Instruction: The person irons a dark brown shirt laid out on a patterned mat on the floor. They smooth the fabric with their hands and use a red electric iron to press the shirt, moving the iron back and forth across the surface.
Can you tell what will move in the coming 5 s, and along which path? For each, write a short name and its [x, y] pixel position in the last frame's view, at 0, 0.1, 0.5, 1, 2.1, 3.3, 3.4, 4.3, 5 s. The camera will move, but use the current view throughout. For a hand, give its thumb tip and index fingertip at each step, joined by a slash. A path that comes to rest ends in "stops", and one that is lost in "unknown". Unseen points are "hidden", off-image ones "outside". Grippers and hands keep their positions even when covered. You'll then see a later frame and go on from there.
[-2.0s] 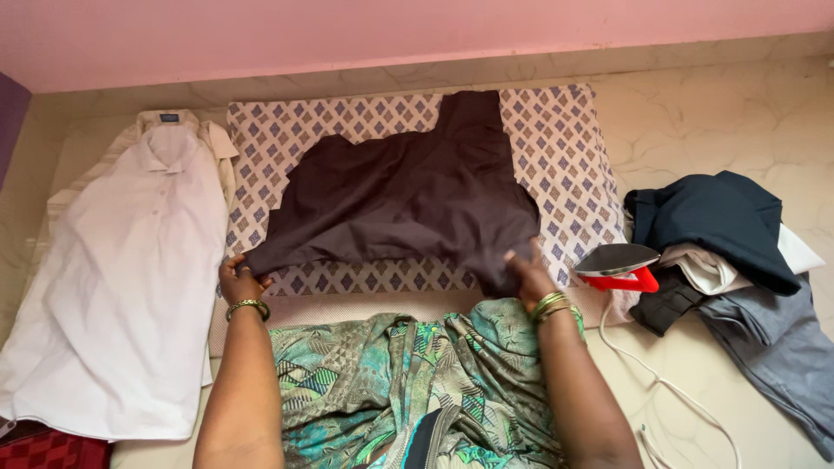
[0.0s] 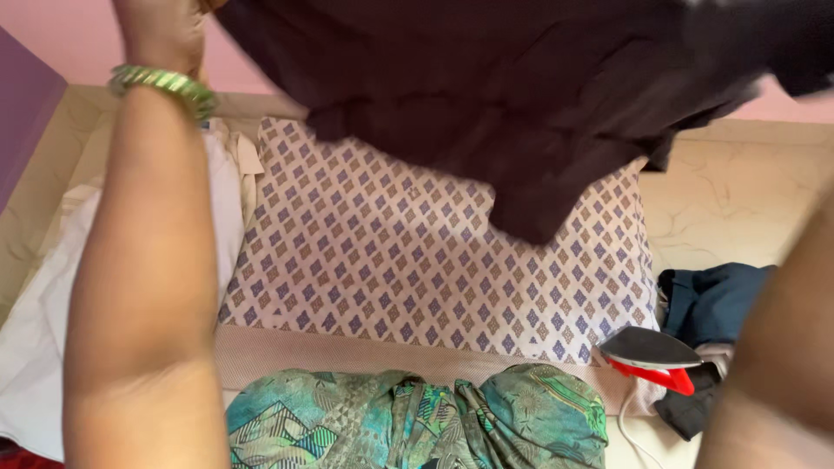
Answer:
dark brown shirt: hidden [519, 76] [431, 169] [435, 208] [425, 238] [427, 251] [429, 247] [441, 257] [437, 252]

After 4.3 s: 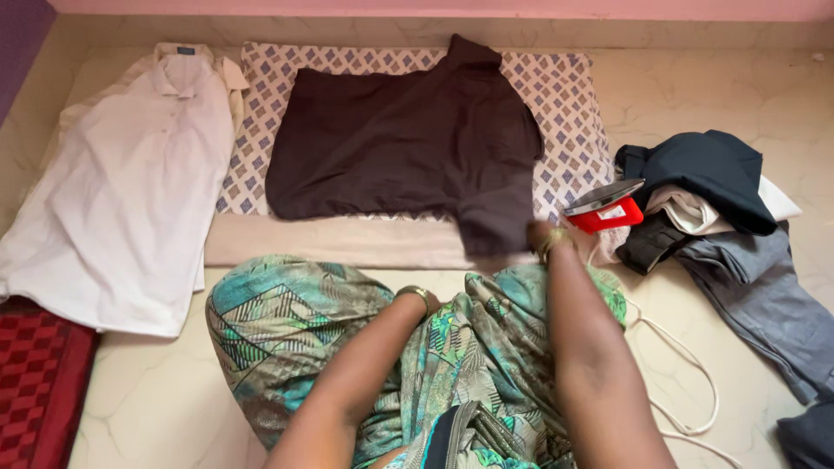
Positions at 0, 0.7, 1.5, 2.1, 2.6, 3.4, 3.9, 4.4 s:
left hand: [442, 311]/[431, 309] [469, 253]/[451, 254] [445, 257]/[434, 264] [268, 207]/[247, 214] [259, 197]/[265, 199] [312, 151]/[298, 142] [339, 169]/[334, 163] [243, 206]/[245, 220]
right hand: [528, 236]/[524, 226] [521, 225]/[523, 228] [512, 246]/[520, 237] [432, 232]/[432, 221] [404, 225]/[405, 219] [396, 230]/[396, 219] stops

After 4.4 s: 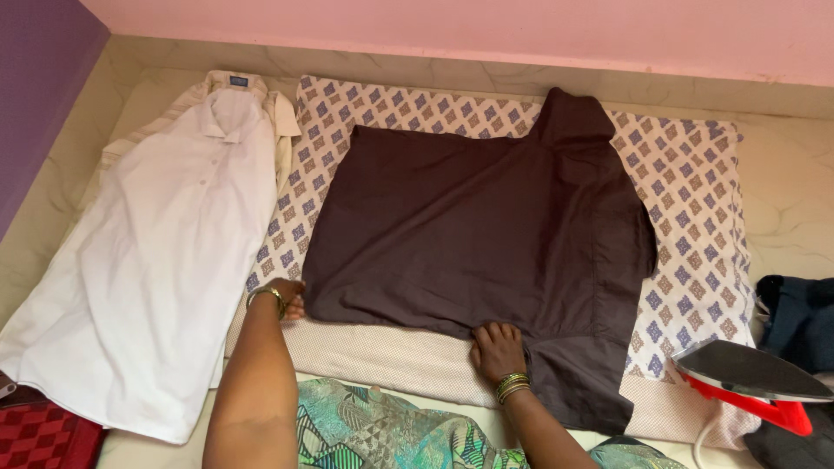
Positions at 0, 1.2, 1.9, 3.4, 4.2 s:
left hand: [300, 285]/[302, 301] [365, 147]/[359, 123] [334, 183]/[329, 186] [314, 155]/[308, 147] [323, 307]/[318, 312]
right hand: [476, 345]/[477, 331] [474, 353]/[477, 339] [473, 353]/[476, 338] [481, 356]/[483, 340] [488, 359]/[489, 341]

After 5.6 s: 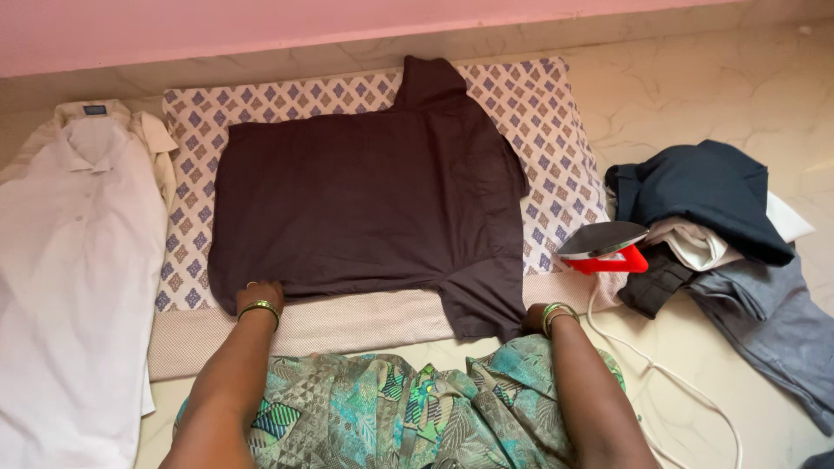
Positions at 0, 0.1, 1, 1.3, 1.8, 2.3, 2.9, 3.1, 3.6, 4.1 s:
red electric iron: [603, 248] [603, 248] [603, 248] [603, 248] [603, 248] [617, 243] [483, 278] [470, 276] [520, 248] [479, 273]
left hand: [274, 293]/[272, 286] [273, 296]/[270, 289] [457, 326]/[466, 317] [447, 329]/[455, 322] [442, 330]/[455, 320] [452, 339]/[459, 320] [455, 341]/[469, 322] stops
right hand: [524, 330]/[532, 328] [527, 329]/[532, 330] [519, 310]/[531, 314] [525, 322]/[534, 319] [562, 314]/[562, 300] [623, 250]/[634, 243] [489, 266]/[504, 257] [471, 271]/[481, 256] [524, 238]/[540, 225] [477, 263]/[488, 240]

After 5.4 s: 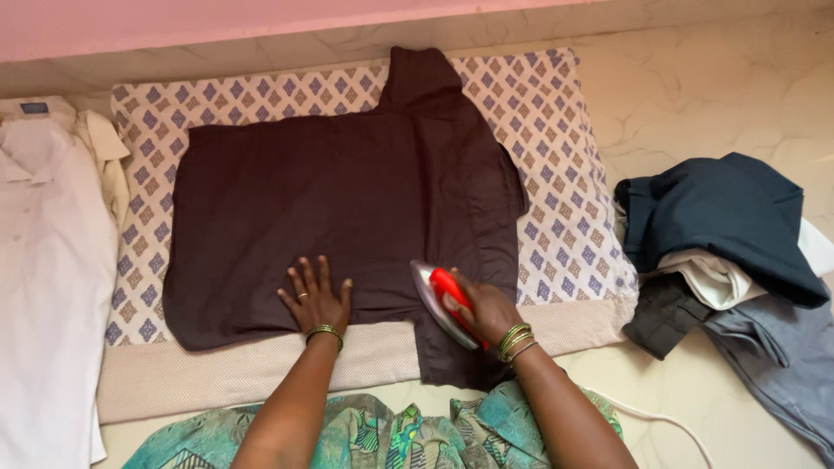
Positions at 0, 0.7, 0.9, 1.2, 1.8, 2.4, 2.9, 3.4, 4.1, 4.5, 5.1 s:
red electric iron: [447, 302] [493, 275] [461, 290] [441, 294] [455, 282] [449, 208] [463, 200] [487, 250] [430, 279] [369, 289] [417, 292]
left hand: [348, 281]/[320, 257] [153, 281]/[148, 282] [174, 260]/[170, 260] [176, 251]/[170, 256] [175, 260]/[175, 270] [169, 291]/[171, 307] [167, 291]/[175, 306] [213, 342]/[203, 348] [206, 349]/[214, 350] [194, 350]/[206, 348] [190, 350]/[202, 345]
right hand: [459, 306]/[455, 265] [497, 277]/[509, 243] [469, 297]/[468, 257] [453, 301]/[449, 262] [464, 288]/[463, 249] [452, 203]/[460, 171] [464, 191]/[482, 164] [489, 245]/[508, 219] [445, 281]/[435, 257] [384, 291]/[367, 271] [441, 302]/[418, 274]

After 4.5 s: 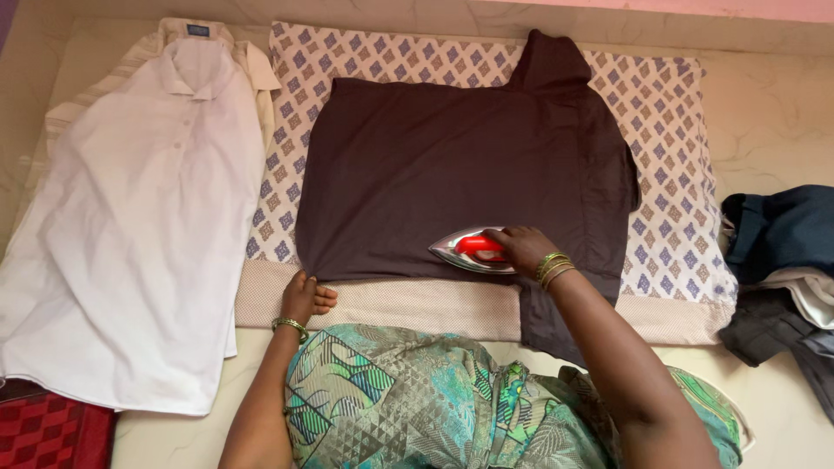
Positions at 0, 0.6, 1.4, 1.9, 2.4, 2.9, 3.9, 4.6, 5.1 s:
red electric iron: [476, 250] [518, 262] [433, 256] [366, 256] [357, 256] [378, 258] [485, 263] [578, 291] [600, 260]
left hand: [311, 277]/[318, 278] [308, 276]/[315, 275] [308, 272]/[313, 267] [303, 267]/[310, 265] [316, 271]/[306, 264] [318, 269]/[311, 266] [319, 273]/[312, 273] [313, 274]/[307, 276] [466, 252]/[464, 234]
right hand: [500, 252]/[485, 231] [550, 271]/[531, 242] [449, 266]/[438, 239] [382, 257]/[369, 237] [377, 252]/[362, 232] [391, 258]/[383, 237] [506, 262]/[494, 243] [594, 295]/[597, 270] [609, 263]/[627, 240]

